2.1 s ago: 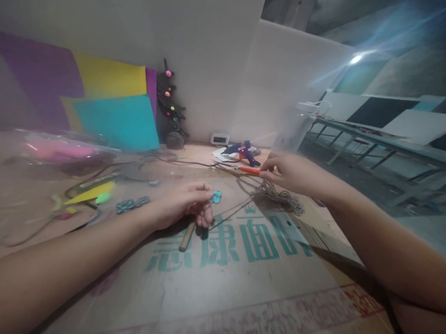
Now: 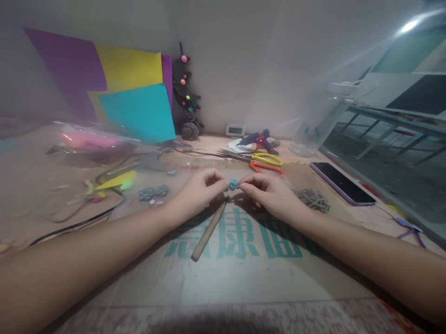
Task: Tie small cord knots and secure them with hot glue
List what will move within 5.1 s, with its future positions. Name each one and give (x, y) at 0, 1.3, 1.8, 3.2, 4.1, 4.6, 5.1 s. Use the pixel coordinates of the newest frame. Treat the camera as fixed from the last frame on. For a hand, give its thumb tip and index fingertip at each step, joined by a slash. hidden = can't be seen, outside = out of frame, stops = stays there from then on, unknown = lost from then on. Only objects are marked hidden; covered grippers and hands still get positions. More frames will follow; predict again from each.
left hand: (232, 182)/(225, 188) (237, 189)/(233, 194) (237, 185)/(231, 192) (235, 189)/(230, 193) (235, 190)/(231, 195) (234, 189)/(230, 193) (233, 185)/(227, 191)
right hand: (238, 185)/(239, 190) (254, 177)/(255, 172) (241, 185)/(238, 189) (241, 186)/(238, 192) (239, 191)/(239, 192) (240, 191)/(238, 192) (243, 180)/(245, 187)

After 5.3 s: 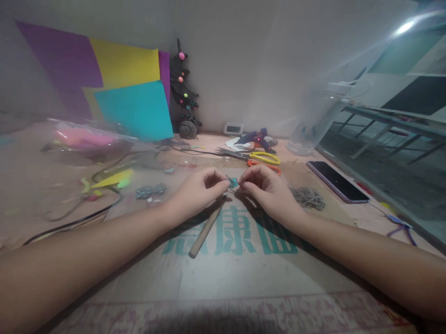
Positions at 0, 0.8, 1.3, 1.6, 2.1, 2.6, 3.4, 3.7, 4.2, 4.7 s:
left hand: (230, 183)/(225, 188) (230, 183)/(225, 188) (230, 184)/(225, 188) (231, 185)/(226, 189) (232, 183)/(226, 188) (232, 182)/(229, 180) (232, 182)/(227, 189) (232, 185)/(231, 185) (232, 183)/(231, 187) (230, 179)/(227, 192)
right hand: (242, 183)/(244, 181) (242, 187)/(242, 180) (246, 187)/(243, 180) (251, 191)/(250, 187) (243, 182)/(241, 182) (237, 185)/(239, 189) (239, 182)/(243, 191) (239, 184)/(242, 192) (237, 188)/(239, 195) (237, 187)/(238, 191)

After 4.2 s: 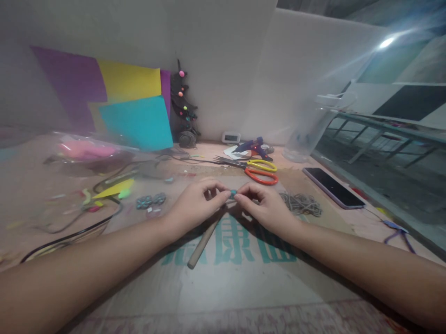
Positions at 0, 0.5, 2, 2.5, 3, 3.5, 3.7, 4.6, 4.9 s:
left hand: (229, 191)/(229, 196) (228, 187)/(226, 200) (229, 188)/(233, 189) (215, 178)/(219, 177) (233, 195)/(232, 198) (230, 187)/(224, 192) (230, 188)/(225, 193) (229, 192)/(223, 197) (228, 196)/(223, 200)
right hand: (235, 196)/(237, 203) (235, 195)/(236, 200) (237, 193)/(238, 201) (238, 194)/(239, 201) (237, 193)/(238, 200) (230, 203)/(229, 198) (228, 206)/(228, 203) (231, 199)/(231, 199) (235, 193)/(234, 199)

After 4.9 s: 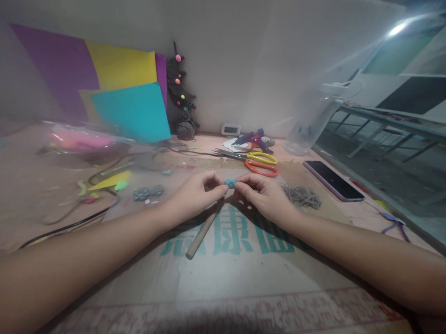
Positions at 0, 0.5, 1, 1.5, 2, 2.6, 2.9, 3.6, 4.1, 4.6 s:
scissors with yellow and orange handles: (251, 160) (251, 160) (251, 160) (250, 160) (251, 162) (253, 164) (259, 156) (270, 157) (262, 169) (257, 174)
small teal cord knot: (230, 184) (231, 185) (231, 184) (230, 181) (228, 178) (228, 179) (225, 174) (217, 163) (226, 172) hidden
left hand: (227, 188)/(222, 193) (229, 183)/(227, 192) (230, 183)/(226, 191) (229, 181)/(224, 190) (228, 178)/(222, 188) (228, 178)/(222, 187) (225, 174)/(220, 183) (215, 165)/(215, 173) (224, 173)/(218, 182) (228, 179)/(227, 184)
right hand: (234, 185)/(233, 191) (235, 184)/(236, 195) (251, 165)/(247, 165) (258, 167)/(250, 161) unknown

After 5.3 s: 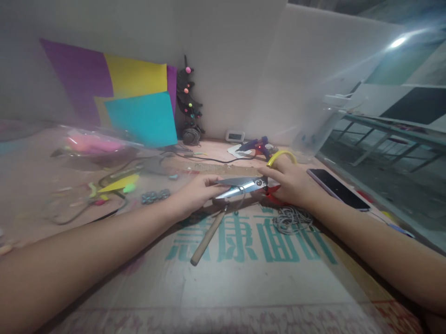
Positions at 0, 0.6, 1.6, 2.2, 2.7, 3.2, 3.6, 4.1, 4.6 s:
scissors with yellow and orange handles: (262, 184) (265, 175) (256, 175) stops
small teal cord knot: hidden (231, 182) (234, 185) (235, 189) (237, 192) (237, 191) (238, 192) (237, 190) (238, 194)
right hand: (260, 186)/(258, 173) (260, 183)/(259, 166) (250, 206)/(241, 202) (248, 200)/(238, 196) (249, 195)/(248, 197) (240, 194)/(240, 195) (243, 188)/(242, 195) (252, 181)/(247, 182) (242, 194)/(240, 197)

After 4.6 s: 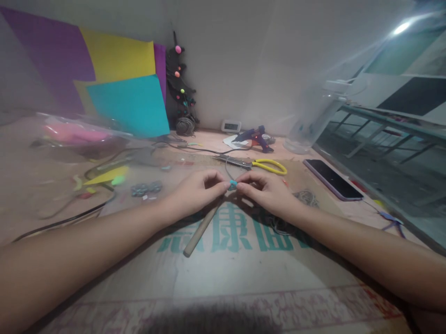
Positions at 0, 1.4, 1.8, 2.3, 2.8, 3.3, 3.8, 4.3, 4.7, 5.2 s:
scissors with yellow and orange handles: (252, 165) (252, 165) (252, 165) (252, 165) (252, 165) (252, 165) (252, 165) (257, 170) (258, 170) (270, 144)
small teal cord knot: (233, 185) (233, 182) (232, 185) (232, 186) (230, 185) (231, 186) (229, 181) (228, 174) stops
left hand: (231, 184)/(227, 193) (229, 183)/(224, 191) (227, 186)/(223, 192) (227, 188)/(224, 194) (227, 185)/(223, 191) (227, 186)/(224, 193) (227, 181)/(223, 189) (225, 175)/(219, 183) stops
right hand: (237, 185)/(235, 188) (242, 175)/(240, 182) (237, 185)/(236, 188) (238, 184)/(238, 192) (235, 188)/(237, 187) (237, 183)/(238, 189) (246, 170)/(250, 185) (262, 170)/(257, 158) (262, 177)/(252, 159) (270, 153)/(265, 136)

